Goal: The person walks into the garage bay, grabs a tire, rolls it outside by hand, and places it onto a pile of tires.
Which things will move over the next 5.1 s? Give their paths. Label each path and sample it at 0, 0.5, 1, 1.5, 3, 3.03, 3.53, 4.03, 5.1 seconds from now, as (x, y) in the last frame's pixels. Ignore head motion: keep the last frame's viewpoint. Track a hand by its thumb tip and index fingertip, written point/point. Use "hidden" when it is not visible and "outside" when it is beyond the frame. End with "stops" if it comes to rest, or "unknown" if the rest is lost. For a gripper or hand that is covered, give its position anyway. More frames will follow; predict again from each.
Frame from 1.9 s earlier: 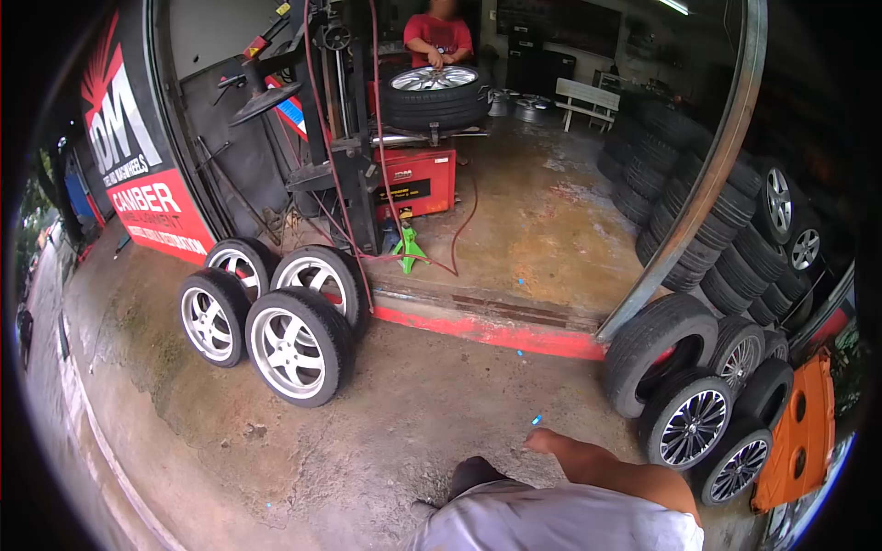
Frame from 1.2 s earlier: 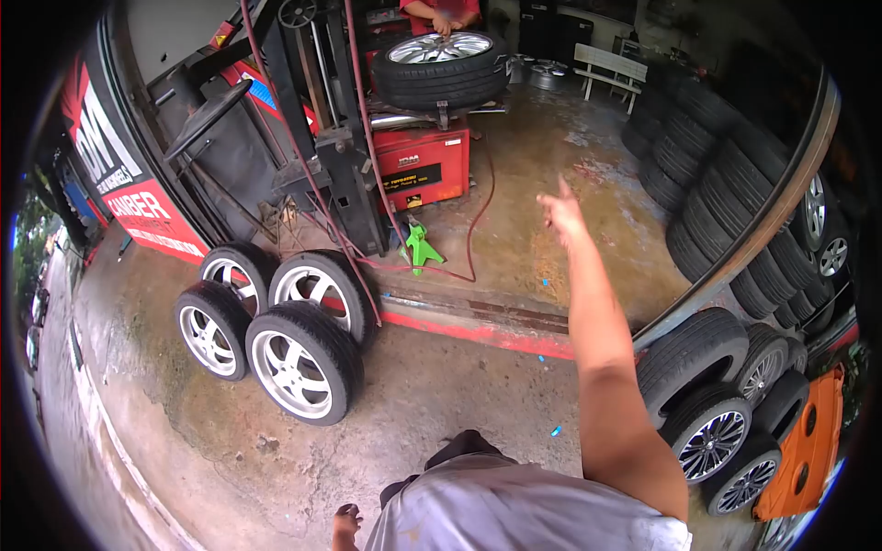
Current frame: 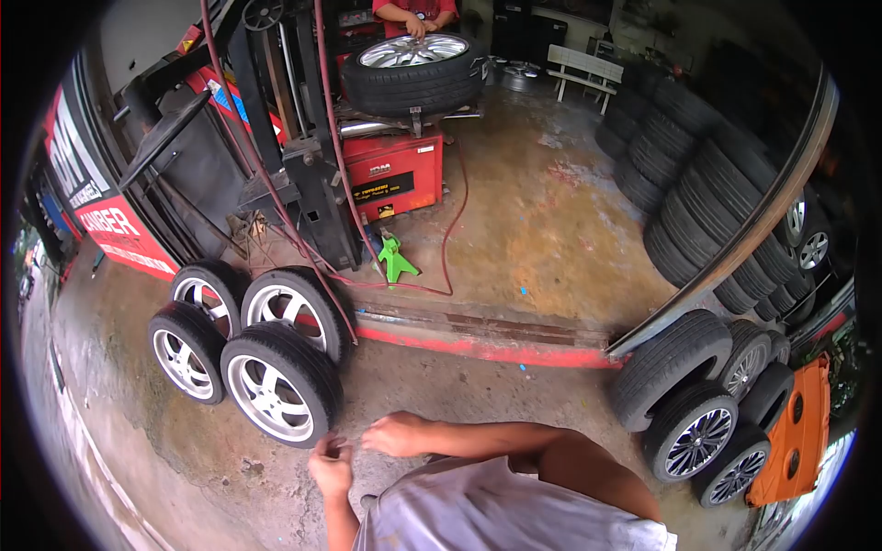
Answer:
left hand: (334, 451)/(327, 442) (271, 498)/(290, 508) (385, 449)/(384, 426) (425, 433)/(433, 436) (305, 426)/(328, 410) (299, 425)/(320, 407) (316, 548)/(320, 550) outside unknown
right hand: (372, 444)/(374, 437) (475, 264)/(476, 220) (360, 488)/(343, 461) (418, 441)/(418, 427) (330, 486)/(325, 468) (322, 488)/(314, 470) (413, 456)/(422, 450) (317, 474)/(320, 468) unknown

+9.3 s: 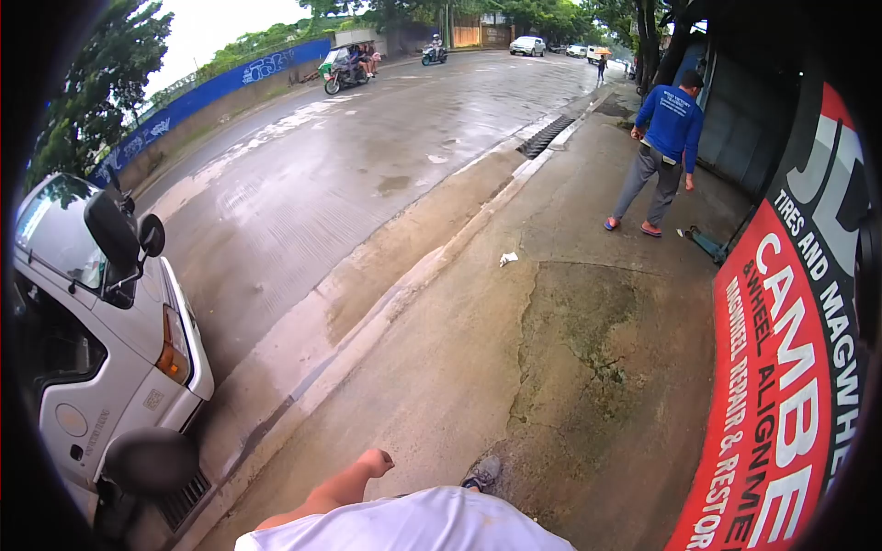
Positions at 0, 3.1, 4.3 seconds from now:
left hand: (399, 460)/(396, 457) (648, 143)/(645, 144) (686, 148)/(687, 149)
right hand: (538, 536)/(541, 540) (684, 184)/(684, 185) (713, 172)/(712, 173)

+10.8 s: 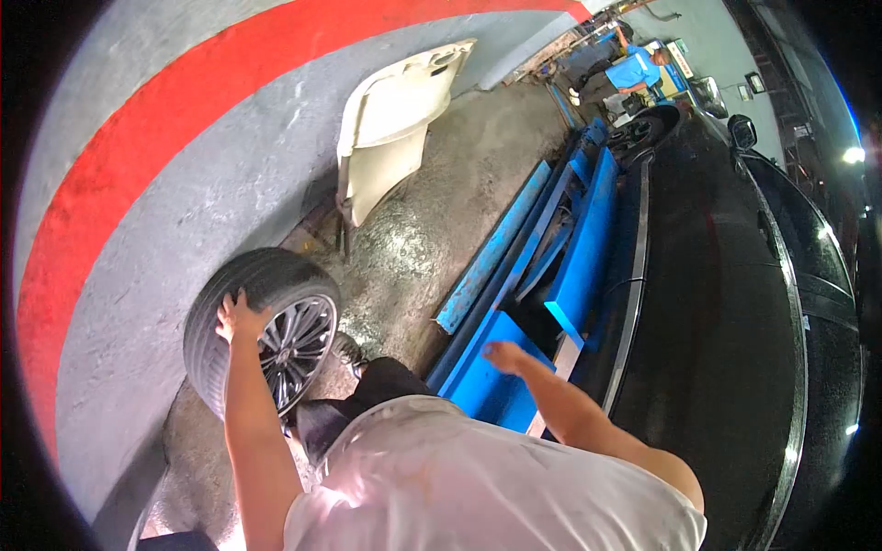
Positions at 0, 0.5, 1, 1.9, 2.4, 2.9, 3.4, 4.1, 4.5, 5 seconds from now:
tire with black multi-spoke rim: (265, 331) (269, 358) (286, 416) (252, 519) outside outside outside outside hidden hidden
left hand: (268, 314)/(239, 290) (280, 377)/(254, 359) (311, 498)/(280, 496) outside outside outside outside unknown
right hand: (480, 358)/(483, 349) (391, 290)/(388, 281) (304, 434)/(256, 414) outside outside outside outside unknown

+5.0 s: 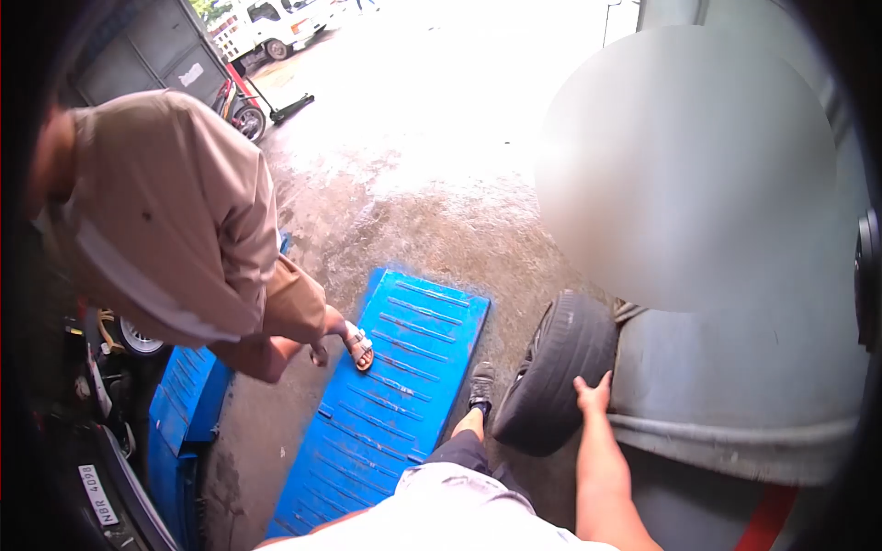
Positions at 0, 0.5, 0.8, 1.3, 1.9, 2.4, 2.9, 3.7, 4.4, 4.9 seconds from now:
tire with black multi-spoke rim: (557, 372) (582, 256) (585, 185) (560, 100) (513, 53) (473, 36) (444, 31) (398, 22) (355, 26) (328, 34)
left hand: (381, 502)/(375, 500) (425, 198)/(423, 196) (416, 167)/(409, 170) (405, 148)/(397, 157) (429, 24)/(428, 26) (396, 65)/(393, 72) (357, 26)/(353, 29) (340, 40)/(339, 43) (314, 31)/(313, 33) (297, 47)/(296, 51)
right hand: (577, 380)/(612, 372) (595, 294)/(629, 292) (598, 167)/(625, 168) (563, 93)/(585, 93) (516, 44)/(531, 47) (477, 26)/(493, 28) (452, 23)/(465, 22) (397, 16)/(406, 16) (353, 21)/(361, 20) (327, 29)/(335, 26)

